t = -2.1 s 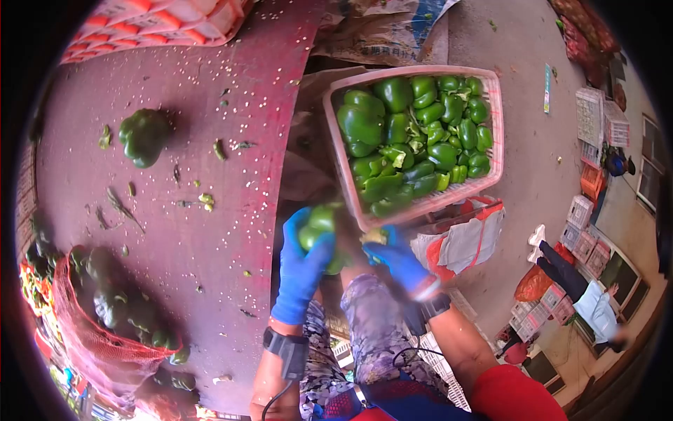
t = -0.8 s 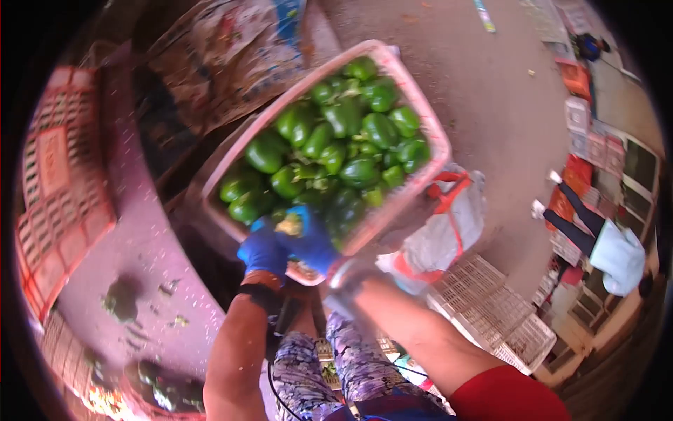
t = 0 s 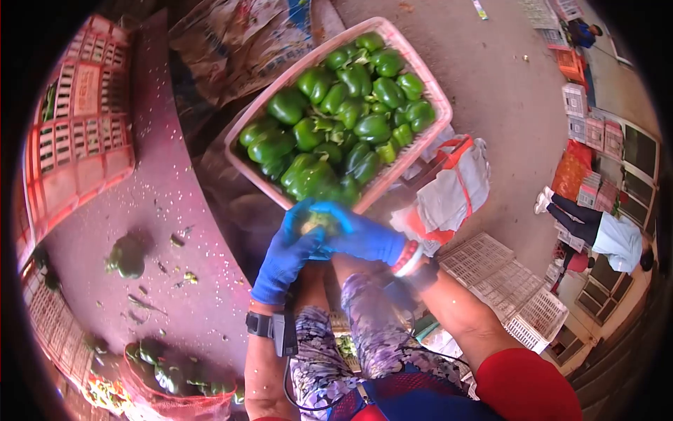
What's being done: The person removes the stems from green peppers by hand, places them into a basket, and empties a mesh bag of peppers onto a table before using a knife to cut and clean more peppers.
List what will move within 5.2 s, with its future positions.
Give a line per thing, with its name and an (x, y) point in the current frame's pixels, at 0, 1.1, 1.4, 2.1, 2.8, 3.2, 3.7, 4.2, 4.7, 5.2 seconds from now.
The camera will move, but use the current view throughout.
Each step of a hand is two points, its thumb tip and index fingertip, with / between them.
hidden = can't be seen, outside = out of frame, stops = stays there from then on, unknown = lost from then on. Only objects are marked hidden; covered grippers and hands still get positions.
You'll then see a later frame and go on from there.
pale pepper core with stem: (318, 223) (285, 265) (290, 271) hidden hidden hidden hidden hidden hidden hidden
large green bell pepper: (171, 379) (171, 379) (171, 379) (171, 379) (171, 383) (177, 337) (200, 347) (221, 343) (303, 274) (400, 274)
green pepper half: hidden hidden hidden hidden hidden hidden hidden hidden (215, 328) (335, 208)
left hand: (316, 231)/(311, 205) (278, 262)/(284, 254) (271, 267)/(288, 255) (317, 372)/(315, 366) (217, 384)/(223, 377) (203, 375)/(203, 364) (201, 366)/(187, 348) (215, 366)/(195, 343) (204, 339)/(209, 304) (354, 219)/(305, 209)
right hand: (322, 244)/(313, 211) (327, 233)/(326, 216) (320, 225)/(320, 226) (267, 257)/(266, 246) (182, 389)/(164, 390) (186, 358)/(162, 339) (204, 375)/(185, 340) (214, 354)/(204, 323) (311, 264)/(286, 269) (420, 265)/(394, 266)

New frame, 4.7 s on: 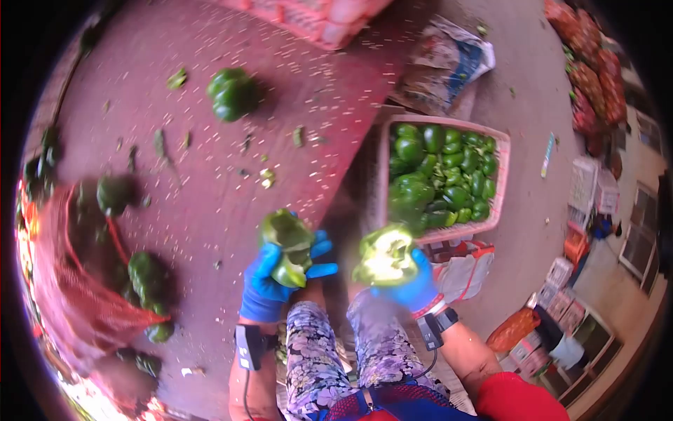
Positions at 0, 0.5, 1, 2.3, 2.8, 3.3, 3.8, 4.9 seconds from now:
large green bell pepper: (386, 256) (410, 308) (419, 257) (446, 248) (447, 237) (453, 227) (434, 226) (469, 256)
green pepper half: (287, 244) (401, 225) (383, 230) (398, 220) (402, 211) (421, 215) hidden (420, 223)
left hand: (271, 246)/(294, 217) (420, 244)/(403, 212) (397, 252)/(396, 223) (418, 243)/(418, 227) (419, 228)/(419, 215) (439, 229)/(439, 222) (429, 196)/(435, 181) (465, 263)/(464, 243)
right hand: (422, 250)/(382, 242) (429, 309)/(409, 299) (438, 266)/(423, 250) (464, 255)/(455, 241) (463, 243)/(459, 231) (468, 230)/(466, 224) (449, 230)/(444, 224) (487, 271)/(483, 245)

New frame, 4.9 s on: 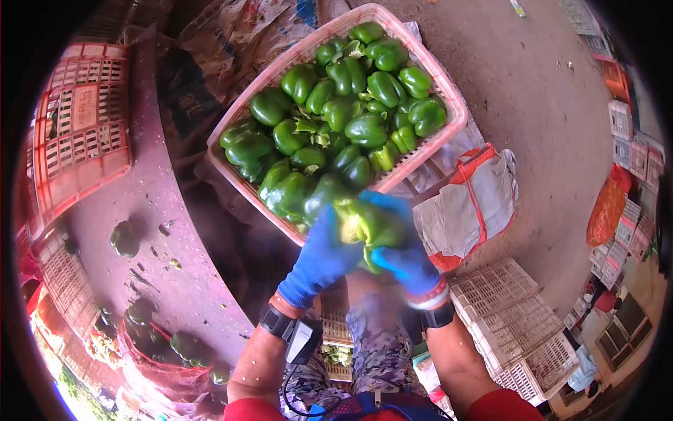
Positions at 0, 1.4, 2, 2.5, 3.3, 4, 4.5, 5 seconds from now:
large green bell pepper: (370, 226) (290, 134) (336, 109) (405, 115) (413, 98) (418, 96) (421, 104) (424, 112)
green pepper half: (326, 198) (326, 198) (326, 198) (326, 198) (326, 198) (326, 198) (326, 198) (303, 220)
pale pepper core with stem: (350, 223) (246, 248) (243, 174) (251, 173) (250, 171) (250, 172) (237, 230) (254, 267)
left hand: (364, 243)/(355, 210) (246, 244)/(245, 245) (255, 172)/(231, 160) (263, 168)/(241, 161) (264, 167)/(241, 161) (262, 169)/(240, 160) (225, 235)/(237, 216) (243, 266)/(255, 254)
right hand: (377, 253)/(375, 200) (282, 158)/(295, 114) (323, 125)/(349, 91) (411, 90)/(434, 69) (400, 104)/(416, 82) (405, 114)/(422, 82) (398, 114)/(411, 85) (288, 222)/(295, 198)

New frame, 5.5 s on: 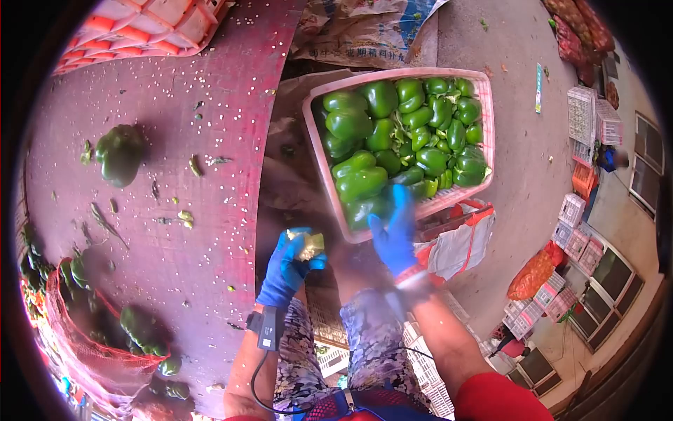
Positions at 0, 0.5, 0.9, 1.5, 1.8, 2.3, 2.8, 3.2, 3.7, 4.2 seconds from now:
lobed green bell pepper: (138, 322) (138, 322) (138, 322) (138, 322) (138, 322) (138, 322) (136, 327) (135, 302) (116, 301) (122, 233)
pale pepper core with stem: (307, 245) hidden hidden hidden (293, 256) hidden hidden hidden hidden hidden
left hand: (297, 236)/(308, 232) (372, 193)/(369, 171) (372, 189)/(366, 163) (384, 182)/(370, 158) (264, 240)/(298, 220) (277, 370)/(274, 367) (252, 377)/(252, 371) (182, 361)/(177, 352) (110, 326)/(108, 323) (149, 341)/(130, 344)
right hand: (370, 217)/(400, 187) (357, 219)/(374, 190) (357, 215)/(377, 188) (364, 220)/(380, 186) (380, 228)/(397, 196) (193, 267)/(180, 240) (142, 337)/(127, 346) (144, 290)/(132, 279) (117, 320)/(94, 299) (122, 265)/(90, 235)

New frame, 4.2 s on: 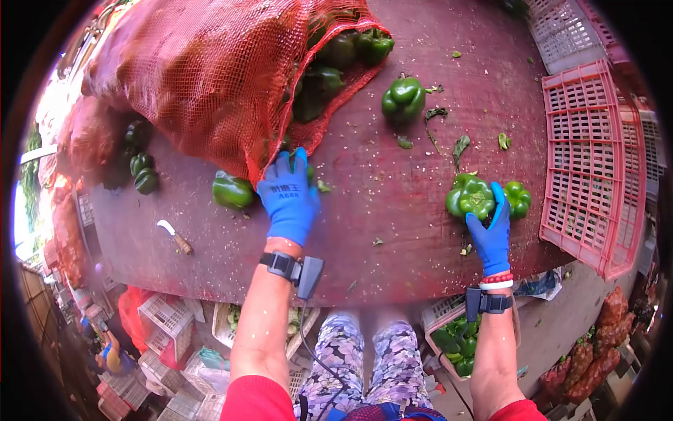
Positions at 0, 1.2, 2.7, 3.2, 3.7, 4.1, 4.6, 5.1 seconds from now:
green bell pepper: (298, 172) (359, 240) (472, 328) (471, 337) (467, 333) (470, 344) (467, 360) (501, 360)
small pale pepper core: hidden hidden (477, 325) (472, 337) (470, 340) (468, 341) (481, 344) (480, 365)
left hand: (311, 187)/(298, 150) (368, 259)/(340, 216) (474, 332)/(478, 315) (467, 339)/(473, 329) (468, 332)/(467, 329) (471, 337)/(469, 337) (472, 346)/(469, 345) (485, 371)/(490, 360)
right hand: (469, 215)/(496, 186) (360, 268)/(364, 216) (489, 346)/(494, 337) (466, 342)/(482, 328) (454, 342)/(462, 338) (463, 346)/(470, 339) (482, 341)/(481, 341) (479, 364)/(470, 359)

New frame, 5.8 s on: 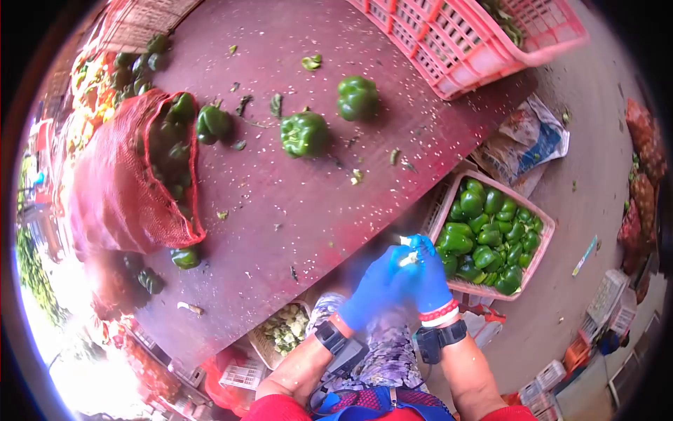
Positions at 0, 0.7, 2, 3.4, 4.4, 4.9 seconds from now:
small green bell pepper: (186, 257) (186, 257) (308, 244) (411, 315) (458, 306) (444, 306)
left hand: (412, 270)/(411, 254) (205, 273)/(189, 272) (286, 256)/(292, 235) (502, 272)/(510, 242) (490, 325)/(498, 312) (486, 286)/(490, 278)
right hand: (418, 241)/(410, 243) (341, 210)/(343, 194) (292, 256)/(291, 228) (438, 325)/(429, 314) (488, 328)/(485, 318) (477, 313)/(474, 306)

